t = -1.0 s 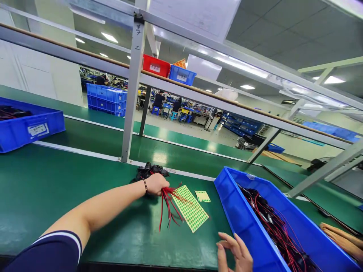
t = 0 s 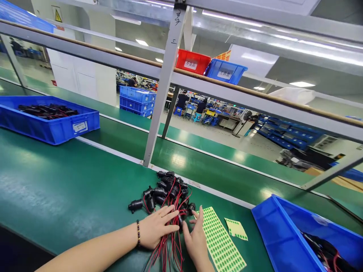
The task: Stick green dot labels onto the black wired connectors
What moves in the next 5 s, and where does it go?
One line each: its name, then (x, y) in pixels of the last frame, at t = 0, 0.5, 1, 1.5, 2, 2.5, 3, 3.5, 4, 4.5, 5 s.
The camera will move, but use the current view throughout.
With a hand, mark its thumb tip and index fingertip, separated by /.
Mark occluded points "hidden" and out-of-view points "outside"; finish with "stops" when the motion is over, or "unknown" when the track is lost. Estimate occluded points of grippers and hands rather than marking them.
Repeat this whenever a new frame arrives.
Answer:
black wired connector: (136, 205) (132, 207) (169, 198) (175, 197) (182, 220) (183, 222) stops
left hand: (161, 239)/(177, 228) (135, 210)/(139, 202) (171, 192)/(172, 189) (177, 198)/(176, 195) (184, 227)/(184, 216) stops
right hand: (187, 221)/(201, 208) (188, 218)/(197, 202) (174, 218)/(187, 200) (191, 223)/(194, 204) (194, 223)/(193, 225) (191, 221)/(189, 226) (192, 222)/(190, 227) (191, 223)/(190, 227) (191, 223)/(189, 227) (191, 224)/(189, 227) (189, 225)/(190, 221)

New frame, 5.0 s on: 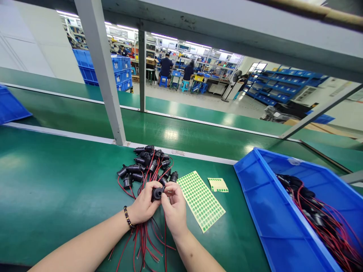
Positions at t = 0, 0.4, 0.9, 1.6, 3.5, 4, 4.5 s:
black wired connector: (157, 193) (158, 194) (159, 198) (97, 164) hidden (81, 150) (81, 150)
small green dot label sheet: (218, 184) (218, 184) (218, 184) (218, 184) (212, 188) (169, 171) (155, 187)
left hand: (159, 198)/(160, 189) (160, 198)/(161, 189) (158, 202)/(164, 195) (102, 167)/(102, 160) unknown
right hand: (164, 194)/(165, 191) (163, 196)/(166, 187) (162, 203)/(165, 194) (166, 190)/(167, 187) (213, 194)/(222, 186) (172, 177)/(185, 164) (161, 190)/(156, 187)

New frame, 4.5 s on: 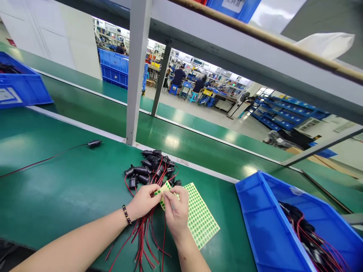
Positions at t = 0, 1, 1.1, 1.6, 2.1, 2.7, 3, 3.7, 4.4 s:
black wired connector: (129, 172) (129, 172) (129, 172) (127, 167) (125, 161) (159, 196) (157, 193) (158, 197) (158, 199)
small green dot label sheet: (163, 193) (164, 198) (164, 197) (170, 214) (169, 217) (171, 217) (171, 217) (171, 212) (171, 207)
green dot label: hidden hidden hidden hidden hidden (170, 192) (169, 194) (163, 199) (162, 200)
left hand: (163, 193)/(163, 197) (163, 197)/(164, 202) (163, 197)/(165, 200) (137, 167)/(141, 159) (131, 165)/(129, 164) (164, 203)/(163, 189) (160, 200)/(160, 190) (161, 202)/(160, 193) (158, 204)/(161, 195)
right hand: (169, 197)/(165, 193) (166, 195)/(163, 196) (166, 196)/(164, 196) (175, 192)/(175, 191) (170, 195)/(170, 193) (172, 192)/(170, 198) (173, 193)/(170, 199) (166, 197)/(164, 202) (165, 201)/(163, 203)

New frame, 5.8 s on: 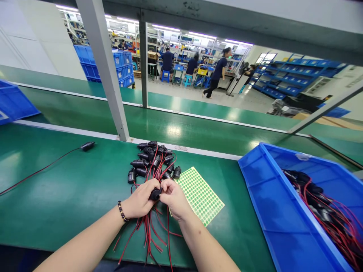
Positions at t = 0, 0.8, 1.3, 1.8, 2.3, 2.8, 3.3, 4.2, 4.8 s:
black wired connector: (155, 194) (154, 188) (90, 149) (91, 145) stops
black wired connector: hidden hidden hidden hidden hidden (140, 172) (140, 172) (139, 163) (128, 155)
small green dot label sheet: hidden hidden (169, 208) (174, 202) (176, 201) (169, 189) (166, 180) (166, 192) hidden
left hand: (153, 198)/(159, 192) (156, 193)/(159, 185) (93, 154)/(92, 150) (91, 146)/(87, 139) (150, 166)/(152, 162) (165, 183)/(163, 187) (164, 182)/(164, 186) (140, 166)/(139, 160) (125, 152)/(134, 155)
right hand: (160, 198)/(166, 191) (158, 189)/(161, 181) (161, 184)/(162, 180) (175, 175)/(175, 172) (178, 192)/(175, 190) (174, 181)/(171, 179) (168, 183)/(164, 183) (166, 182)/(168, 173) unknown

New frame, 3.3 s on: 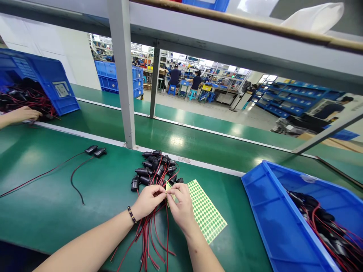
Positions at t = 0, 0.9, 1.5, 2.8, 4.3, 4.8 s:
black wired connector: (144, 180) (143, 171) (135, 162) (157, 192) (158, 196) (161, 200)
small green dot label sheet: (169, 190) (168, 203) hidden (172, 205) (172, 205) hidden
green dot label: hidden hidden hidden (172, 190) (162, 197) hidden
left hand: (167, 193)/(167, 197) (144, 174)/(143, 168) (133, 159)/(141, 163) (163, 199)/(161, 189) (159, 200)/(160, 191) (159, 203)/(162, 196)
right hand: (170, 194)/(167, 194) (169, 193)/(171, 184) unknown

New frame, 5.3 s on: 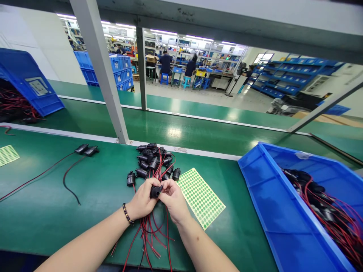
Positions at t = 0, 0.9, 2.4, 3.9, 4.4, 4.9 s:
black wired connector: (155, 191) (113, 162) (92, 151) stops
black wired connector: (131, 179) (131, 179) (131, 179) (130, 171) (152, 183) (153, 188)
green dot label: hidden hidden (167, 184) (165, 184) (163, 182) (157, 187)
left hand: (154, 195)/(158, 187) (120, 165)/(119, 157) (166, 186)/(164, 191) (140, 176)/(137, 175) (158, 190)/(156, 181) (159, 190)/(155, 182)
right hand: (159, 195)/(164, 189) (167, 181)/(169, 178) (172, 183)/(168, 184) (165, 182)/(165, 183) (166, 180)/(166, 187) (159, 187)/(157, 191)

